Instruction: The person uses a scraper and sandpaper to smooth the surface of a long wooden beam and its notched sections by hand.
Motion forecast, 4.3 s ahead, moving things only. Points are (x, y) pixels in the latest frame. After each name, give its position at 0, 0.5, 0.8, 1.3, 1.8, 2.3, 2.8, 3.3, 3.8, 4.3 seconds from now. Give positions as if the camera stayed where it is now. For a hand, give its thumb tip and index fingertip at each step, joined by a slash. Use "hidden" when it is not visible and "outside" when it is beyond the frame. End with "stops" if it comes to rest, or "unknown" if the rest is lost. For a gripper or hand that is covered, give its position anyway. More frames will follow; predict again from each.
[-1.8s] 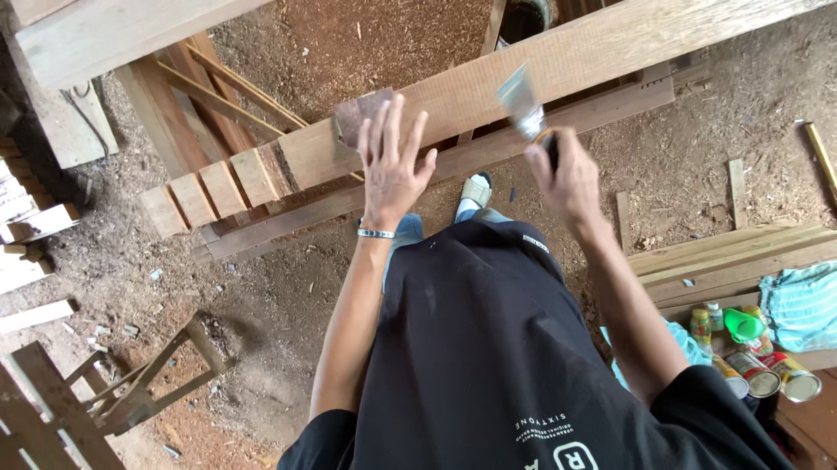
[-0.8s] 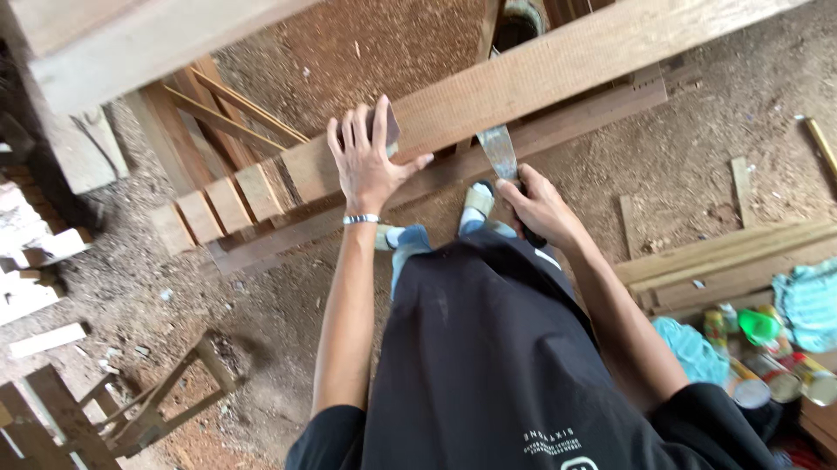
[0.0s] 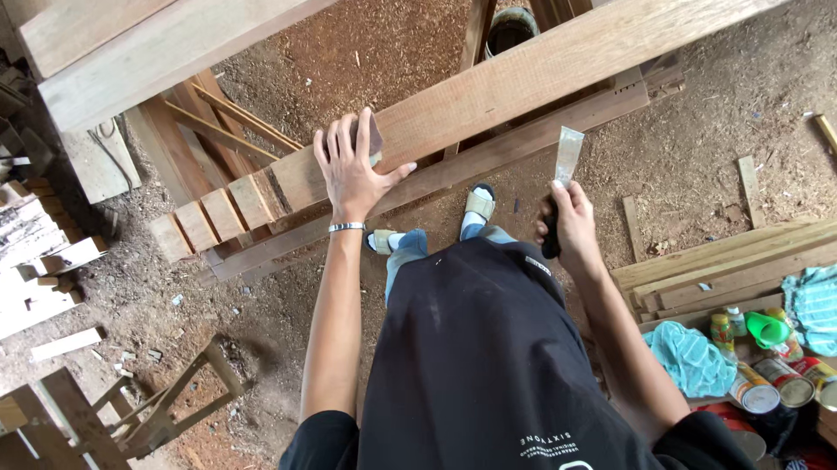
metal scraper with black and orange handle: (561, 187) (501, 154) (394, 206) (308, 222) (306, 210) (316, 210) (309, 212) (303, 208) (237, 221) (231, 162)
reddish-brown sandpaper: (362, 140) (394, 136) (421, 135) (421, 135) (421, 135) (395, 115) (396, 109) (397, 96) (413, 120) (365, 116)
left hand: (418, 168)/(364, 108) (437, 180)/(393, 125) (408, 240)/(393, 205) (318, 242)/(310, 232) (321, 242)/(300, 217) (342, 239)/(310, 217) (337, 244)/(302, 219) (334, 236)/(297, 216) (249, 222)/(222, 218) (237, 164)/(215, 154)
right hand: (556, 183)/(552, 193) (503, 163)/(496, 165) (389, 225)/(387, 213) (374, 194)/(368, 190) (401, 182)/(397, 174) (352, 128)/(354, 109) (359, 121)/(365, 104) (359, 114)/(364, 98) (397, 163)/(371, 123) (329, 123)/(333, 105)

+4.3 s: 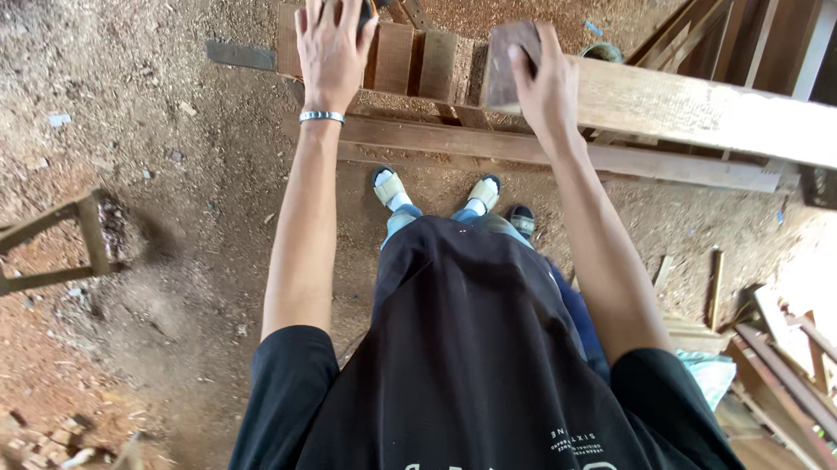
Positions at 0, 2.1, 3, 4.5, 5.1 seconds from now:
metal scraper with black and orange handle: (368, 9) outside outside (271, 5) outside
reddish-brown sandpaper: (510, 65) (535, 66) (492, 37) (457, 137) (392, 127)
left hand: (371, 16)/outside outside outside (286, 49)/outside (397, 120)/(402, 113)
right hand: (516, 48)/(527, 34) (527, 98)/(569, 45) (508, 39)/(498, 2) (452, 143)/(459, 136) (396, 149)/(403, 145)

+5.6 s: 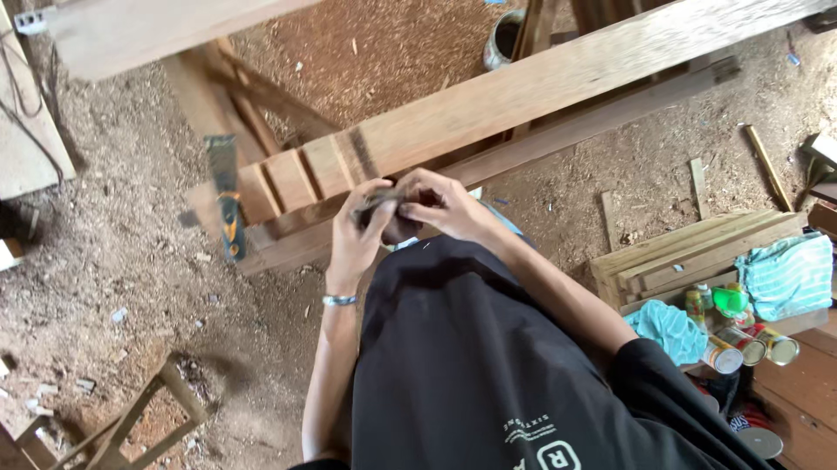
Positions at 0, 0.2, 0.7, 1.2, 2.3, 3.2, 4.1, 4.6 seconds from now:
reddish-brown sandpaper: (391, 213) (394, 201) (319, 191) (322, 154) (318, 140) (315, 137) (314, 125) (311, 122)
small wooden sanding block: hidden hidden hidden (433, 143) (428, 64) (432, 69) (431, 70) hidden
left hand: (391, 202)/(389, 182) (348, 184)/(388, 177) (318, 191)/(309, 190) (314, 147)/(301, 143) (304, 119)/(300, 122) (302, 118)/(296, 122) (302, 105)/(305, 114) (296, 104)/(307, 125)
right hand: (404, 210)/(404, 198) (422, 195)/(414, 187) (397, 291)/(392, 283) (441, 142)/(437, 152) (410, 56)/(429, 67) (414, 61)/(437, 77) (412, 62)/(429, 74) (415, 64)/(446, 84)

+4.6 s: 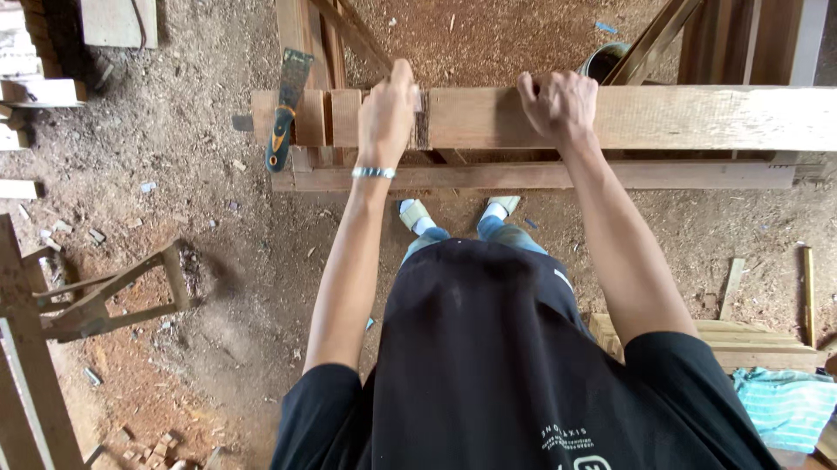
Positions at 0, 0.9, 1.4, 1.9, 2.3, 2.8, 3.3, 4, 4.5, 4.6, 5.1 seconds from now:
reddish-brown sandpaper: (415, 101) (418, 111) (412, 104) (427, 99) (429, 143) (437, 134) (438, 184) (423, 184) (435, 210) (449, 210) (488, 198)
left hand: (409, 80)/(409, 102) (414, 93)/(412, 100) (406, 86)/(403, 81) (424, 84)/(418, 87) (433, 121)/(426, 126) (436, 116)/(431, 107) (440, 171)/(437, 172) (435, 201)/(422, 162) (434, 212)/(436, 193) (431, 199)/(440, 185) (475, 194)/(474, 184)
right hand: (525, 80)/(547, 108) (527, 80)/(552, 114) (534, 81)/(558, 112) (538, 81)/(560, 115) (538, 81)/(560, 116) (541, 77)/(563, 110) (544, 72)/(570, 110) (439, 173)/(441, 165) (447, 220)/(458, 206) (452, 220)/(467, 211) (500, 204)/(514, 179)

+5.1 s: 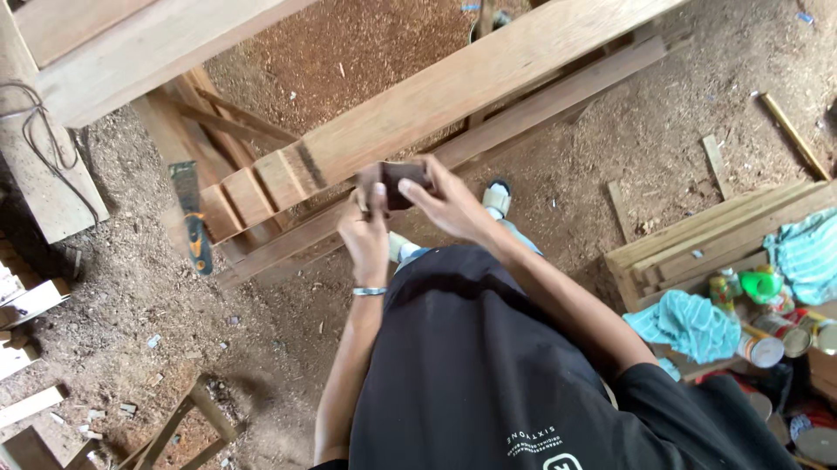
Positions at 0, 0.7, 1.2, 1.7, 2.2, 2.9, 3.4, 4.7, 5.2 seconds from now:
metal scraper with black and orange handle: (192, 217) (192, 217) (192, 217) (177, 190) (282, 101) (376, 81) (371, 87) (450, 49) (449, 45)
reddish-brown sandpaper: (395, 184) (526, 109) (583, 7) (576, 18) (591, 28) outside (594, 18) (598, 10) (601, 1)
left hand: (380, 187)/(379, 178) (469, 180)/(458, 166) (353, 193)/(347, 185) (205, 224)/(168, 218) (306, 143)/(290, 127) (373, 120)/(355, 100) (362, 116)/(343, 108) (428, 86)/(417, 75) (429, 84)/(417, 73)
right hand: (405, 183)/(411, 155) (524, 119)/(512, 101) (579, 14)/outside (578, 23)/(573, 4) (586, 34)/(592, 7) (544, 8)/outside (582, 45)/(582, 21) (552, 22)/outside (557, 35)/outside

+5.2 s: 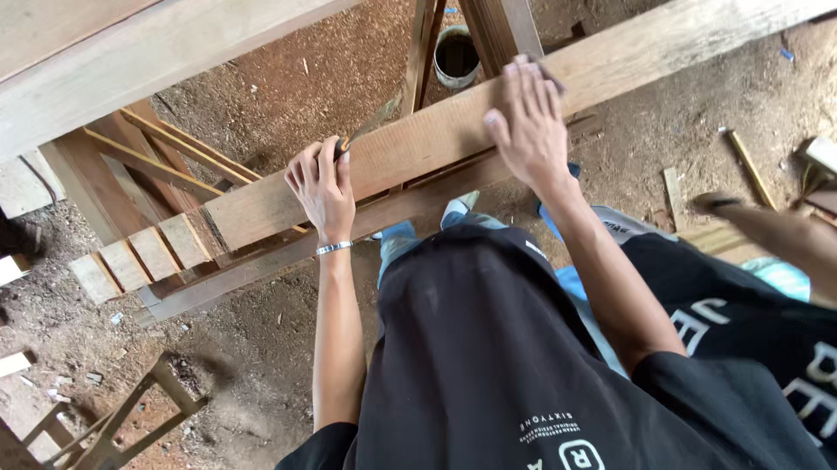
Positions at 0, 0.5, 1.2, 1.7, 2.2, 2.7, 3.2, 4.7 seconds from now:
metal scraper with black and orange handle: (353, 138) (360, 134) (378, 134) (377, 134) (378, 132) (376, 131) (367, 133) (203, 54)
reddish-brown sandpaper: (536, 81) (506, 97) (569, 66) (596, 41) (655, 30) (535, 93) (425, 150) (412, 123)
left hand: (347, 154)/(335, 140) (349, 148)/(338, 137) (358, 151)/(347, 140) (357, 150)/(345, 140) (358, 150)/(345, 139) (358, 148)/(344, 135) (355, 146)/(340, 134) (225, 74)/(229, 57)
right hand: (487, 112)/(512, 60) (545, 89)/(552, 69) (562, 74)/(552, 56) (603, 48)/(603, 22) (644, 46)/(646, 17) (577, 120)/(524, 96) (423, 205)/(422, 148) (369, 168)/(404, 111)

